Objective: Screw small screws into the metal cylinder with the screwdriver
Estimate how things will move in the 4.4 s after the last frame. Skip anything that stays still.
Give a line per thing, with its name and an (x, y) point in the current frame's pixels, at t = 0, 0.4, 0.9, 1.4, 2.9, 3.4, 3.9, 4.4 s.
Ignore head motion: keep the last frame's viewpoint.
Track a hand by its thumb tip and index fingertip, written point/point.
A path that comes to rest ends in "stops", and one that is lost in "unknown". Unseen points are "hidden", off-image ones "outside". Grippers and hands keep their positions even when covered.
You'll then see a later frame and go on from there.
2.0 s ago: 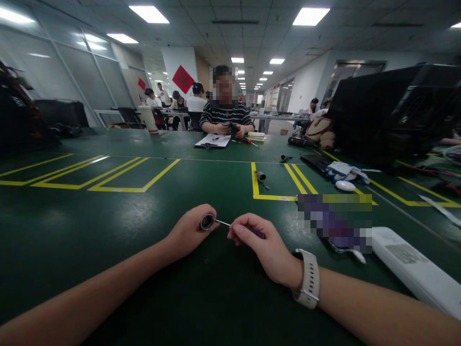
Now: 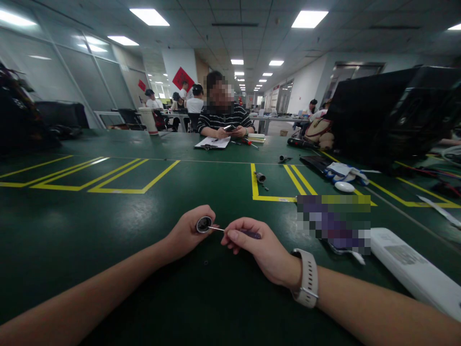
right hand: (230, 234)/(225, 234) (231, 230)/(225, 239) (229, 236)/(225, 246) (231, 235)/(228, 247) (230, 230)/(227, 240) (235, 225)/(231, 232) (233, 228)/(230, 238) (235, 226)/(230, 234)

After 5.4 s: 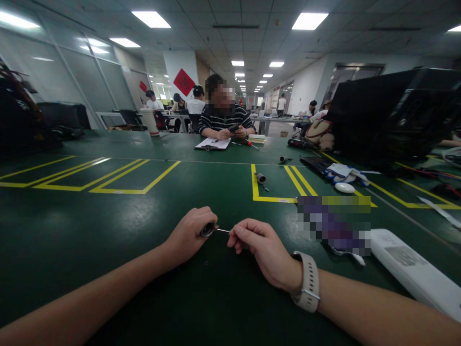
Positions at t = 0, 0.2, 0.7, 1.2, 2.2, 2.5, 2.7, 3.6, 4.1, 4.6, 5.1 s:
metal cylinder: (207, 230) (207, 230) (207, 228) (206, 229) (206, 229) (205, 227) (207, 228) (205, 228) (205, 226) (206, 225) (198, 215)
left hand: (212, 228)/(213, 232) (215, 227)/(212, 233) (214, 225)/(212, 231) (215, 225)/(211, 231) (215, 225)/(210, 232) (215, 223)/(210, 230) (213, 223)/(212, 230) (215, 225)/(210, 231) (213, 223)/(210, 229) (214, 223)/(210, 228) (209, 215)/(204, 216)

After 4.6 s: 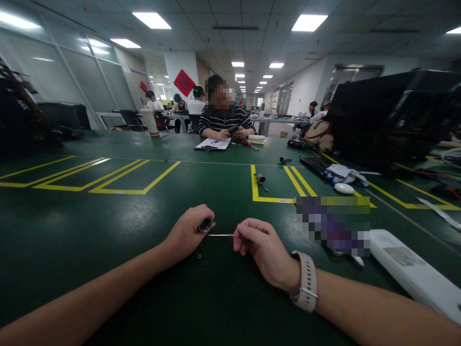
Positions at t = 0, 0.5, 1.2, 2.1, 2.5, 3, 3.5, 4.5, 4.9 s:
metal cylinder: (205, 225) (198, 216) (197, 207) (196, 208) (189, 207) (147, 205) (197, 202) (240, 242) (243, 247)
purple-handled screwdriver: (235, 235) (234, 235) (238, 227) (236, 227) (231, 233) (175, 299) (277, 330) (294, 308) (303, 324)
small dark screw: (199, 257) (199, 257) (199, 257) (199, 257) (199, 257) hidden hidden (254, 309) (254, 288)
left hand: (213, 223)/(210, 228) (209, 215)/(204, 216) (209, 207)/(204, 206) (207, 208)/(203, 207) (201, 204)/(196, 205) (165, 198)/(156, 200) (213, 197)/(206, 197) (247, 249)/(249, 233) (247, 252)/(251, 235)
right hand: (238, 228)/(235, 239) (236, 228)/(235, 238) (231, 231)/(229, 228) (229, 228)/(223, 225) (224, 239)/(219, 233) (180, 308)/(162, 320) (273, 339)/(247, 331) (270, 308)/(276, 325) (281, 323)/(282, 330)

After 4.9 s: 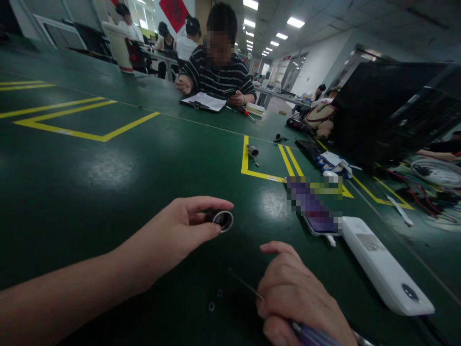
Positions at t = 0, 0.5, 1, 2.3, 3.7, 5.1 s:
metal cylinder: (223, 221) (228, 233) (225, 237) (223, 236) (222, 225) (227, 239)
purple-handled screwdriver: (288, 322) (272, 293) (269, 302) (272, 296) (277, 267) (276, 294)
left hand: (227, 227)/(234, 209) (234, 238)/(241, 220) (231, 238)/(239, 226) (230, 237)/(240, 227) (231, 228)/(229, 212) (233, 236)/(242, 228)
right hand: (262, 322)/(258, 323) (255, 293)/(245, 284) (247, 297)/(240, 290) (256, 290)/(248, 291) (260, 261)/(260, 276) (257, 288)/(248, 288)

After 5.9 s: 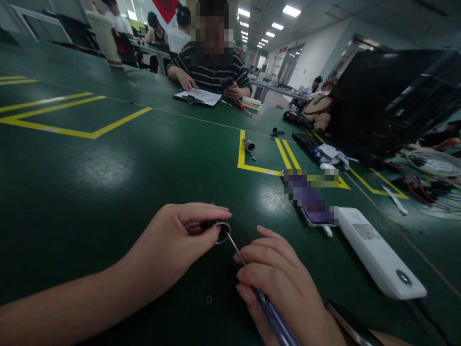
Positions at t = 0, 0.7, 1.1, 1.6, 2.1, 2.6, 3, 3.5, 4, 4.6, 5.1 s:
metal cylinder: (220, 232) (219, 232) (221, 215) (220, 203) (222, 204) (221, 208) (225, 222) (225, 232) (225, 232) (223, 231) (224, 228)
purple-handled screwdriver: (259, 295) (267, 288) (269, 253) (266, 262) (263, 276) (277, 293) (285, 279) (278, 284) (270, 286) stops
small dark screw: (209, 299) (209, 299) (209, 299) (209, 299) (209, 299) (213, 268) hidden hidden hidden hidden hidden
left hand: (225, 229)/(234, 217) (224, 226)/(233, 216) (230, 224)/(230, 200) (223, 207)/(222, 192) (222, 207)/(225, 194) (226, 211)/(226, 195) (232, 226)/(229, 211) (229, 233)/(233, 222) (229, 233)/(232, 219) (226, 229)/(233, 216) (228, 229)/(234, 211)
right hand: (244, 284)/(235, 285) (249, 286)/(243, 285) (256, 246)/(246, 259) (244, 261)/(245, 276) (238, 280)/(241, 295) (246, 289)/(238, 302) (266, 278)/(252, 263) (256, 276)/(242, 263) (253, 282)/(235, 271) (253, 283)/(237, 273) (253, 279)/(238, 271)

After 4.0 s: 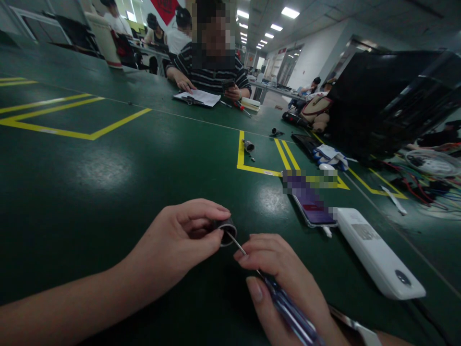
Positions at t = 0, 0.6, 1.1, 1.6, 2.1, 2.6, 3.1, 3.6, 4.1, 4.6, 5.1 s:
purple-handled screwdriver: (271, 285) (271, 285) (271, 284) (276, 282) (281, 267) (280, 274) (274, 283) (270, 288) (266, 291) stops
left hand: (230, 234)/(233, 219) (227, 229)/(234, 217) (228, 230)/(235, 212) (227, 231)/(234, 212) (226, 235)/(239, 221) (225, 224)/(227, 212) (223, 228)/(223, 225) (220, 229)/(222, 227) (223, 227)/(223, 225) (221, 229)/(223, 227) (221, 230)/(221, 228)
right hand: (254, 282)/(236, 271) (254, 283)/(238, 273) (254, 279)/(239, 271) (255, 273)/(240, 268) (259, 252)/(245, 260) (259, 269)/(244, 261) (256, 275)/(238, 269) (256, 281)/(235, 277) stops

